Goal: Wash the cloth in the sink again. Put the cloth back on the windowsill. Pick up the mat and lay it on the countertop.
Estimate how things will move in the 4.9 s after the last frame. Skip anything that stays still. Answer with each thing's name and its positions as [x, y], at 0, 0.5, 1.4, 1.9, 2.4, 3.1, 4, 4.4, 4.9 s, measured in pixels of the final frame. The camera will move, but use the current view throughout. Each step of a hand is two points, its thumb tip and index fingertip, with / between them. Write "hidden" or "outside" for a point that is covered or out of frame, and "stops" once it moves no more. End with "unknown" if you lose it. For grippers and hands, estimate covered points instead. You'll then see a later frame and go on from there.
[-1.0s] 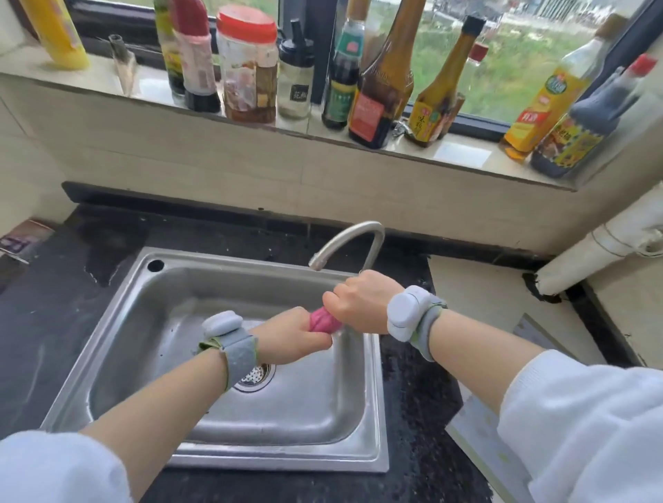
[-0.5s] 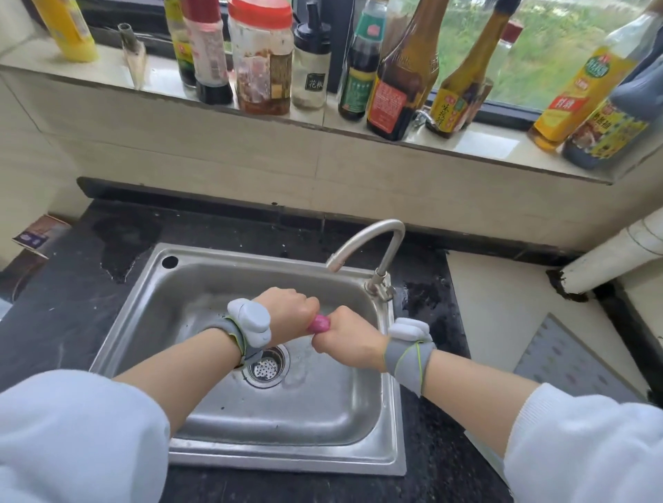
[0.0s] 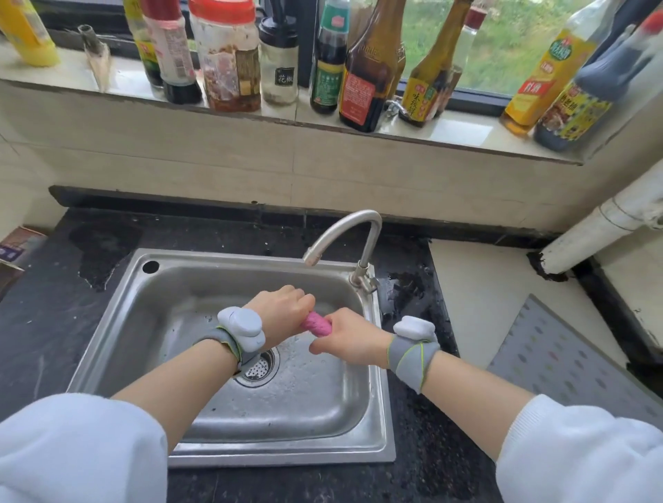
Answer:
pink cloth: [318, 325] [435, 257] [482, 126] stops
polka-dot mat: [575, 384] [575, 384] [575, 384] [575, 384] [575, 384] outside outside [652, 445] [571, 379]
left hand: [305, 329]/[299, 314] [423, 271]/[429, 238] [472, 136]/[466, 132] [519, 255]/[514, 250] [550, 409]/[538, 390] [542, 397]/[510, 364] [598, 342]/[571, 340] [503, 313]/[484, 326] [432, 322]/[424, 340]
right hand: [313, 346]/[331, 339] [450, 260]/[440, 239] [510, 139]/[502, 120] [548, 290]/[547, 269] outside outside outside outside outside

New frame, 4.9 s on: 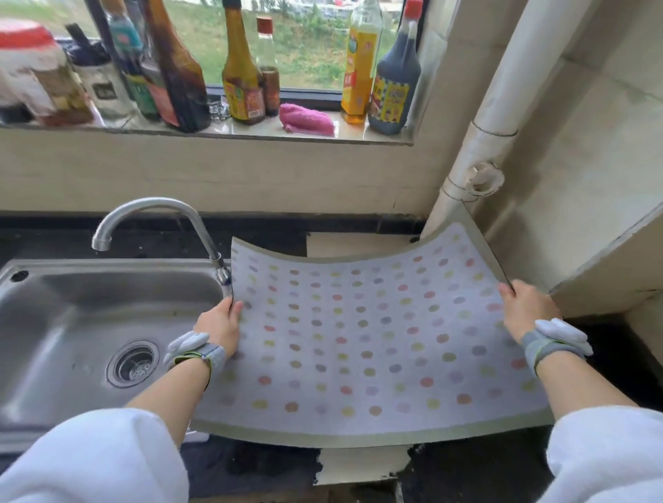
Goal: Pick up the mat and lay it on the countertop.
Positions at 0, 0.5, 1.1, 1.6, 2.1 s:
polka-dot mat: [368, 342] [361, 343] [359, 345] [357, 352] [362, 352]
left hand: [239, 301]/[231, 319] [241, 332]/[227, 346] [231, 347]/[218, 361] [233, 358]/[219, 368] [253, 376]/[245, 371]
right hand: [505, 284]/[513, 306] [487, 333]/[498, 329] [507, 351]/[516, 370] [514, 365]/[520, 378] [485, 392]/[498, 383]

